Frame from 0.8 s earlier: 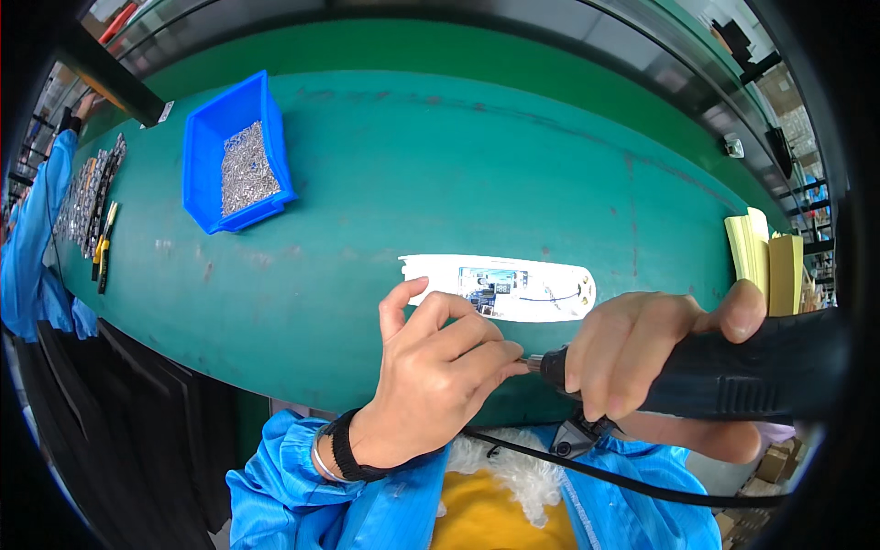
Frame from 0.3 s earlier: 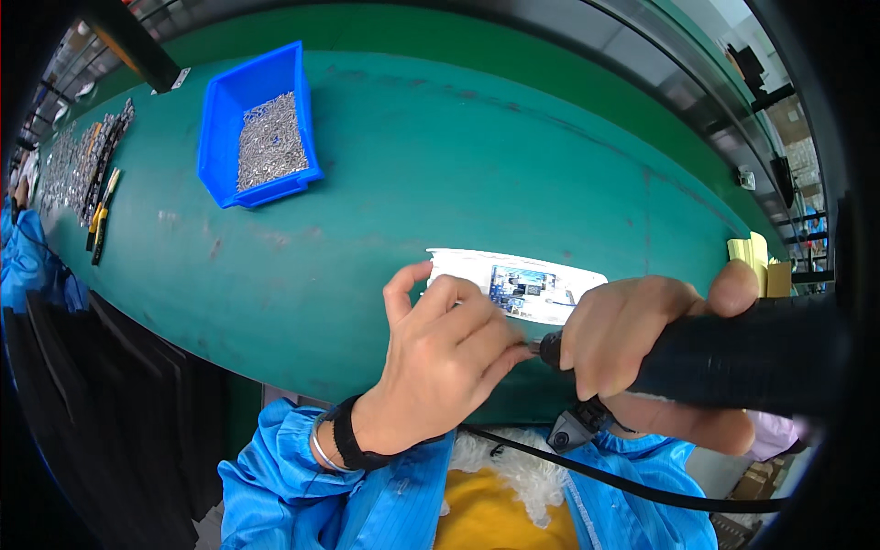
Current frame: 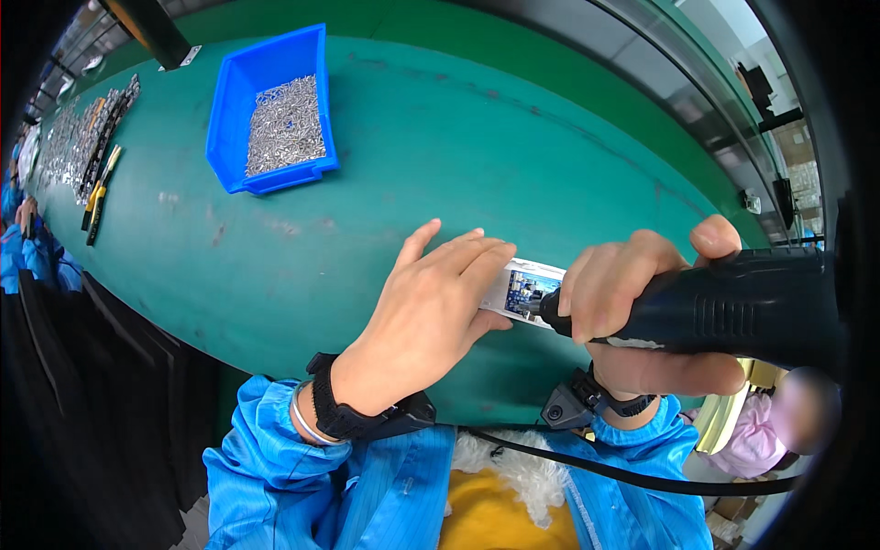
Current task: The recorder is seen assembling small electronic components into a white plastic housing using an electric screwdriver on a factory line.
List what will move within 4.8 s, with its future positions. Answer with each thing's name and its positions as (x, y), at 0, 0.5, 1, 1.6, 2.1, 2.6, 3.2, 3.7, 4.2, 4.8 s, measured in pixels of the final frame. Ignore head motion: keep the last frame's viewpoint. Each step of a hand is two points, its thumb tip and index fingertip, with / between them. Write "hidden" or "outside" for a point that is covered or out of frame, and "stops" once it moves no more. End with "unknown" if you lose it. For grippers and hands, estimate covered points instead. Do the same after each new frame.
white plastic housing with circuit board: (520, 290) (522, 293) (528, 292) (513, 273) (535, 40) (664, 110) stops
black corded electric screwdriver: (701, 305) (693, 296) (686, 303) (748, 302) (825, 357) hidden (806, 388) (782, 430) (780, 419) (759, 378)
left hand: (495, 324)/(508, 240) (498, 323)/(512, 255) (494, 314)/(512, 254) (497, 290)/(513, 234) (528, 52)/(508, 2) (298, 134)/(294, 113) (507, 288)/(505, 284) (555, 364)/(552, 354) (285, 134)/(279, 104) (309, 115)/(301, 115)
right hand: (739, 403)/(710, 197) (722, 400)/(690, 192) (691, 418)/(674, 209) (798, 384)/(782, 188) (792, 416)/(801, 293) (715, 383)/(677, 257) (718, 399)/(699, 287) (713, 422)/(698, 329) (711, 406)/(693, 307) (710, 373)/(688, 283)

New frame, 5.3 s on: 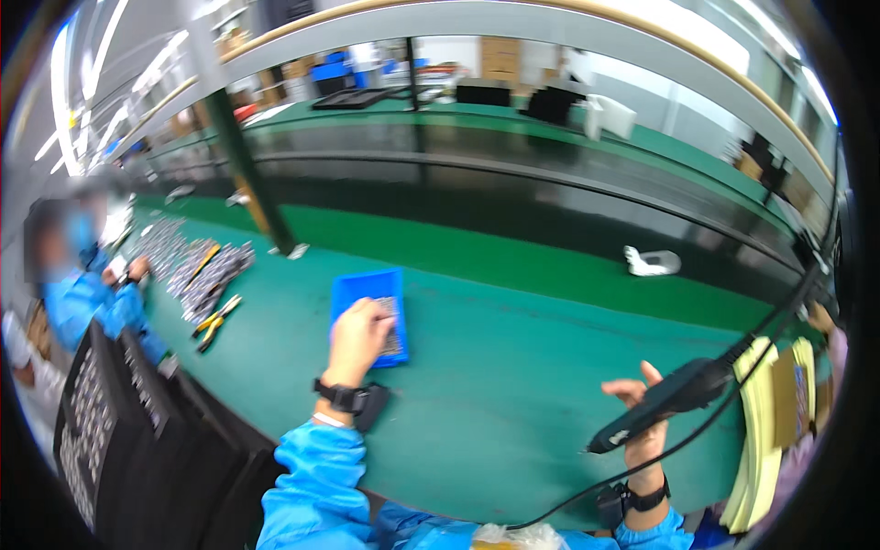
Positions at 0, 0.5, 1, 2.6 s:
black corded electric screwdriver: (663, 403) (726, 345) stops
left hand: (384, 322)/(378, 320) (347, 312)/(343, 310) (329, 302)/(325, 293) (333, 306)/(325, 302)
right hand: (649, 416)/(641, 363) (695, 345)/(687, 341) (683, 340)/(676, 341) (673, 339)/(668, 341)

